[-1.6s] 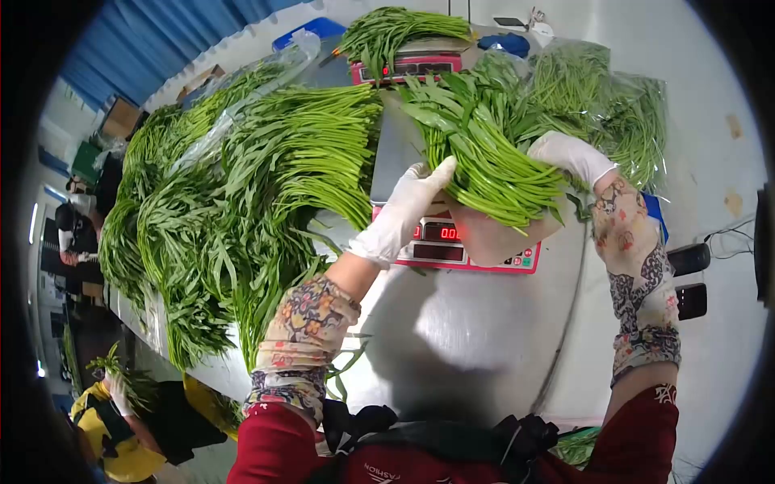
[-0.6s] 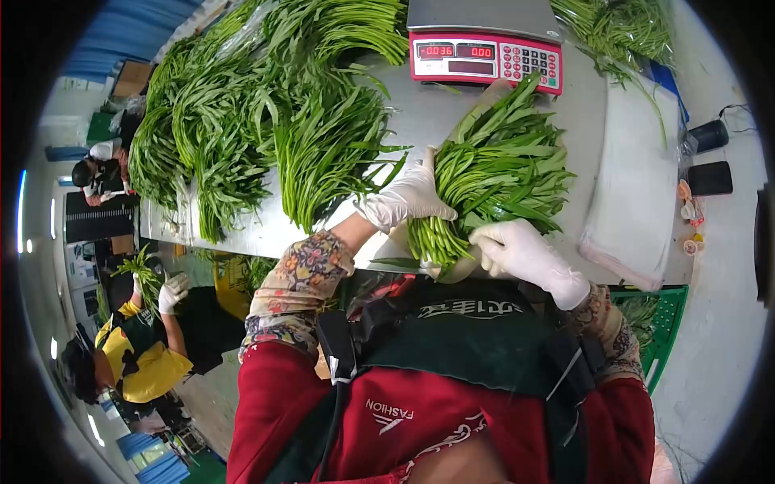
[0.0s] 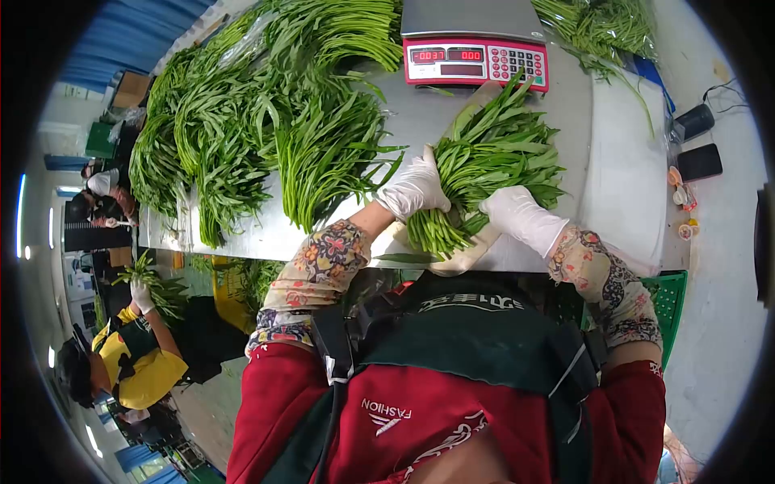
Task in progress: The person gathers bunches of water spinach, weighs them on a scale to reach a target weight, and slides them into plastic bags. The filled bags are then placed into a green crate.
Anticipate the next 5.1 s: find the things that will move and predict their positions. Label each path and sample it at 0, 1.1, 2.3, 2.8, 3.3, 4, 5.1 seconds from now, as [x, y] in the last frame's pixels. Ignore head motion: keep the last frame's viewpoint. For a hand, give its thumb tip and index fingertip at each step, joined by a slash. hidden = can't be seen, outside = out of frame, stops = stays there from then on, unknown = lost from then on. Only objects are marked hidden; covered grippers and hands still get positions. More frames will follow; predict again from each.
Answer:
water spinach bunch: [484, 169] [485, 160] [485, 171] [489, 173] [488, 173] [484, 169] [453, 169]
translucent plastic wrapping sheet: [470, 242] [479, 103] [468, 230] [474, 118] [460, 241] [457, 240] [451, 176]
left hand: [447, 210]/[420, 146] [442, 208]/[427, 145] [433, 185]/[426, 136] [433, 186]/[425, 135] stops
right hand: [491, 212]/[489, 214] [497, 215]/[482, 203] [498, 222]/[482, 209] [454, 232]/[454, 225] [520, 242]/[514, 225] [487, 239]/[477, 230] [471, 190]/[416, 148]

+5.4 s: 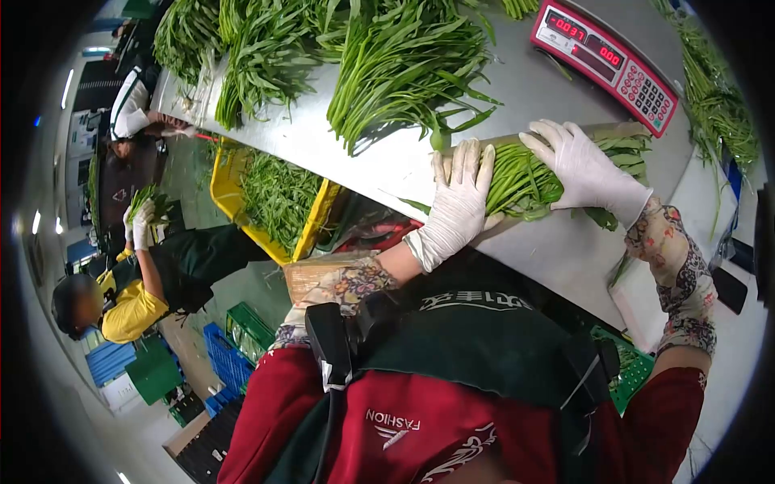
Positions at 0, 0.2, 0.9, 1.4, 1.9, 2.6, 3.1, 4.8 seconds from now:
water spinach bunch: [530, 177] [531, 174] [628, 368] [600, 406] [618, 380] [663, 355] [623, 289] [540, 179]
translucent plastic wrapping sheet: [530, 181] [529, 179] [622, 367] [596, 405] [618, 387] [671, 370] [635, 315] [546, 204]
clear plastic bag: [690, 224] [690, 224] [690, 224] [700, 314] [705, 362] [696, 390] [673, 311] [564, 197]
left hand: [498, 217]/[484, 147] [497, 215]/[484, 147] [620, 268]/[645, 249] [654, 307]/[654, 304] [652, 353]/[656, 352] [667, 330]/[677, 301] [609, 315]/[610, 313] [536, 288]/[546, 291]
right hand: [547, 205]/[527, 131] [542, 206]/[511, 137] [596, 397]/[642, 380] [571, 427]/[611, 421] [603, 394]/[636, 391] [648, 374]/[673, 382] [622, 325]/[662, 309] [536, 215]/[574, 178]

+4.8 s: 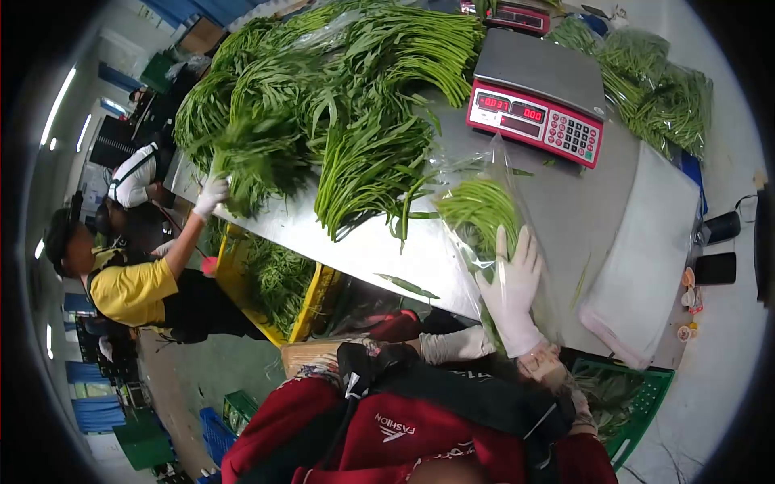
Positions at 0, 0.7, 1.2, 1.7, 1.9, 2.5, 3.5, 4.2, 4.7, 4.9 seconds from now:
water spinach bunch: [487, 236] [493, 222] [495, 249] [512, 270] [554, 253] [547, 239] [505, 222] stops
translucent plastic wrapping sheet: [484, 248] [485, 246] [488, 273] [527, 304] [594, 296] [714, 170] [576, 122] stops
clear plastic bag: [487, 230] [487, 231] [487, 258] [509, 275] [551, 264] [564, 238] [506, 242] [505, 276] [509, 271] [515, 265]
left hand: [502, 333]/[515, 336] [521, 314]/[540, 309] [519, 369]/[545, 369] [484, 330]/[518, 334] [540, 289]/[576, 280] [534, 260]/[543, 164] [478, 330]/[459, 338] [459, 342]/[460, 354] [437, 324]/[434, 334] [441, 316]/[459, 300]
right hand: [483, 263]/[505, 220] [486, 257]/[486, 224] [467, 225]/[476, 192] [546, 371]/[553, 353] [638, 360]/[637, 346] unknown

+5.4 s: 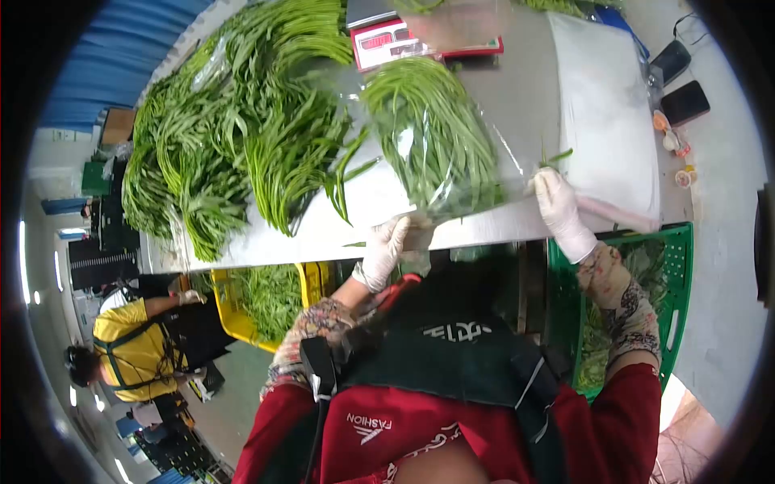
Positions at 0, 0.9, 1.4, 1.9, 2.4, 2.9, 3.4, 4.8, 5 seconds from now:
water spinach bunch: [430, 133] [540, 184] [616, 399] [613, 374] hidden hidden hidden hidden hidden
clear plastic bag: [436, 145] [610, 237] [617, 399] [614, 374] hidden hidden hidden hidden hidden
water spinach bunch: [294, 160] [294, 160] [294, 160] [294, 160] [294, 160] [294, 160] [279, 160] outside [282, 121]
left hand: [412, 224]/[423, 219] [534, 263]/[535, 252] [590, 388]/[584, 381] [603, 359]/[599, 352] [425, 260]/[425, 244] [241, 209]/[253, 197] [243, 215]/[260, 189] [319, 195]/[335, 188] [376, 222]/[385, 212]
right hand: [532, 180]/[531, 180] [729, 345]/[713, 361] [628, 425]/[631, 419] [615, 368]/[625, 366] [621, 286]/[618, 286] [304, 232]/[309, 218] [256, 206]/[261, 193] [258, 101]/[265, 95] [199, 123]/[215, 124]

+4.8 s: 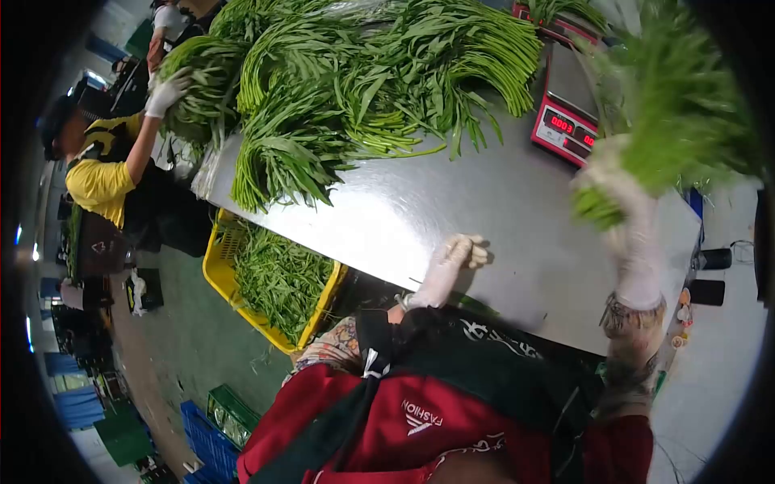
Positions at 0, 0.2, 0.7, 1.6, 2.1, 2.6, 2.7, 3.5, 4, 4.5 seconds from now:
water spinach bunch: [660, 121] [550, 192] [517, 242] [646, 86] [687, 130] [665, 150] [664, 151] [667, 180] [539, 217] [608, 215]
left hand: [472, 243]/[484, 243] [504, 294]/[510, 288] [351, 247]/[350, 243] [442, 231]/[442, 217] [615, 126]/[613, 124] [667, 165]/[664, 162] [663, 166]/[660, 165] [681, 247]/[671, 169] [546, 263]/[540, 244] [592, 220]/[587, 221]
right hand: [599, 195]/[584, 176] [627, 217]/[594, 197] [590, 250]/[568, 255] [660, 113]/[653, 106] [698, 145]/[694, 135] [677, 173]/[671, 160] [676, 181]/[669, 167] [691, 256]/[678, 198] [529, 292]/[528, 260] [630, 265]/[620, 240]

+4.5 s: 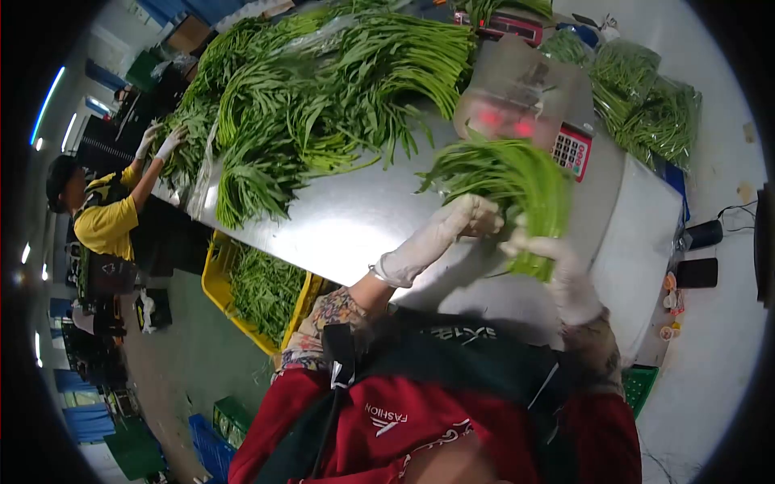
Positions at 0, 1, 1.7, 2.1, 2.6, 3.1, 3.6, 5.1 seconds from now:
translucent plastic wrapping sheet: [521, 94] [554, 117] [546, 94] stops
water spinach bunch: [515, 194] [541, 75] stops
small water spinach bunch: [325, 133] [325, 133] [325, 133] [320, 138] [321, 146] [332, 176] [356, 192] [408, 195]
left hand: [468, 198]/[483, 203] [540, 164]/[528, 148] [324, 182]/[325, 186] [297, 158]/[303, 168] [303, 156]/[310, 167] [323, 196]/[326, 208] [333, 193]/[334, 205] [386, 213]/[373, 188]
right hand: [529, 240]/[522, 217] [558, 126]/[558, 123] [379, 149]/[373, 138] [316, 157]/[322, 140] [310, 161]/[314, 158] [322, 208]/[329, 203] [336, 218]/[341, 212] [373, 237]/[380, 211]

